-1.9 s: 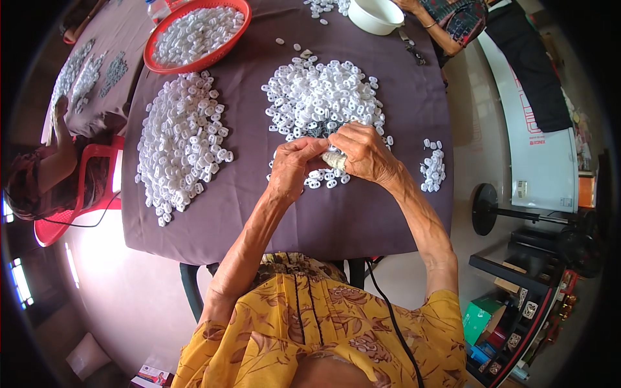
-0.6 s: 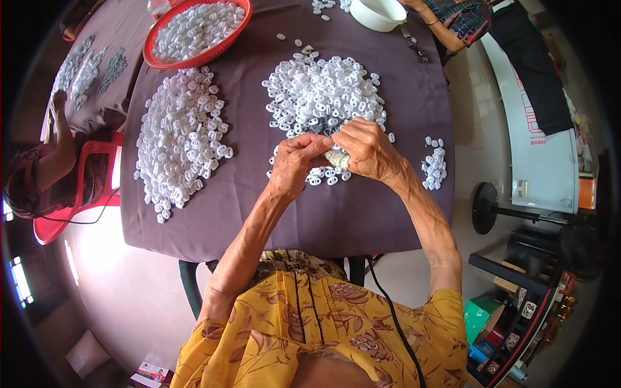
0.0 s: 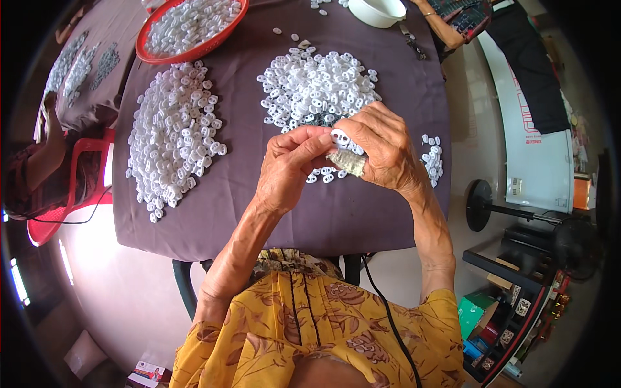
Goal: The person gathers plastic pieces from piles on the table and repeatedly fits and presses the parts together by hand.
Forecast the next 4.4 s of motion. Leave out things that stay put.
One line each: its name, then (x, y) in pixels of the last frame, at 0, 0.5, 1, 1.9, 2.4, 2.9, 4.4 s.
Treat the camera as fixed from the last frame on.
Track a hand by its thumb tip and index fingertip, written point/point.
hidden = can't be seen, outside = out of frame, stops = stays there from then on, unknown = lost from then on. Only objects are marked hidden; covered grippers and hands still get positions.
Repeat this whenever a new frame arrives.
white oval plastic shell: (339, 137) (324, 123) (338, 108) (337, 110) (337, 111) (334, 124) (329, 117)
left hand: (325, 134)/(335, 138) (326, 128)/(328, 127) (318, 130)/(318, 128) (297, 122)/(299, 123) (304, 125)/(306, 128) (314, 129)/(316, 130) (321, 132)/(326, 131)
right hand: (337, 145)/(343, 127) (335, 126)/(334, 117) (337, 117)/(331, 111) (339, 118)/(334, 115) (341, 112)/(334, 107) (341, 131)/(331, 113) (343, 121)/(331, 108)

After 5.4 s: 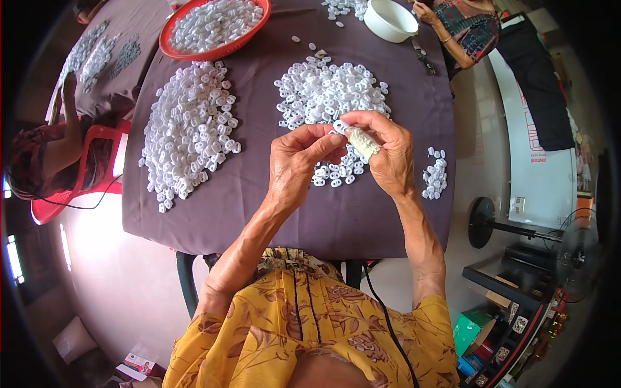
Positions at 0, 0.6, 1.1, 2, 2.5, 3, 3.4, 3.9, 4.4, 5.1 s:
white oval plastic shell: (341, 127) (339, 129) (336, 131) (338, 138) (339, 142) hidden hidden hidden (280, 133) hidden
left hand: (336, 135)/(339, 134) (337, 137)/(339, 133) (335, 136)/(336, 134) (332, 135)/(337, 141) (330, 133)/(335, 141) (331, 135)/(335, 144) (336, 145)/(339, 151) (334, 166)/(336, 171) (276, 132)/(278, 133) (284, 347)/(298, 308)
right hand: (354, 133)/(343, 119) (351, 135)/(343, 122) (347, 136)/(339, 124) (341, 151)/(339, 130) (343, 150)/(344, 137) (343, 150)/(348, 143) (342, 154)/(351, 150) (337, 175)/(348, 173) (342, 154)/(346, 148) (343, 147)/(341, 143)

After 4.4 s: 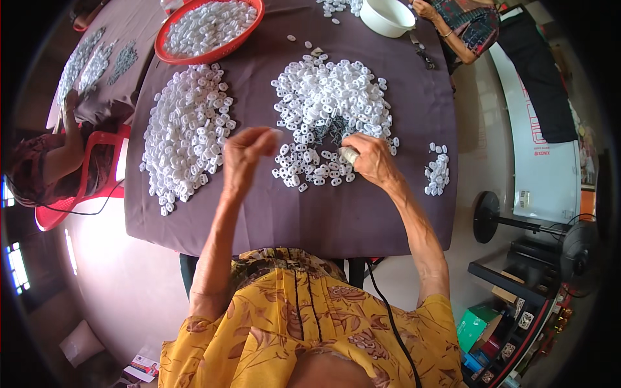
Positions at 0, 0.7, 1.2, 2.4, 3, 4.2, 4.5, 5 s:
small metal spring: hidden hidden hidden (326, 151) (326, 148) (323, 138) (316, 122) (322, 132)
left hand: (273, 133)/(276, 133) (269, 351)/(283, 314) unknown
right hand: (341, 152)/(345, 146) (343, 145)/(341, 141) (339, 148)/(331, 142) (334, 156)/(335, 149) (332, 152)/(330, 146) (328, 143)/(324, 135) (329, 126)/(324, 123) (339, 144)/(335, 143)

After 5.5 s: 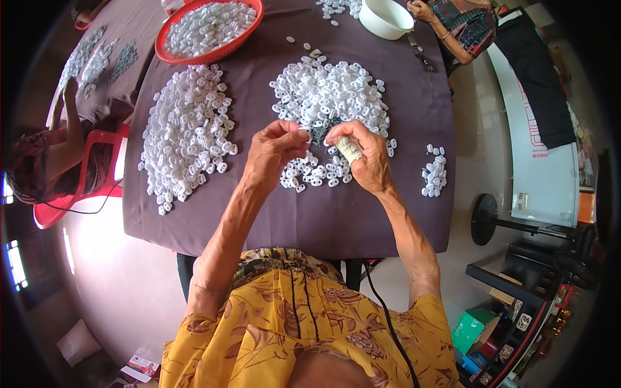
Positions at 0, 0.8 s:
white two-hole plastic piece: (304, 129) (331, 128)
left hand: (301, 131)/(300, 134) (327, 129)/(333, 130)
right hand: (341, 141)/(335, 138) (358, 134)/(351, 124)

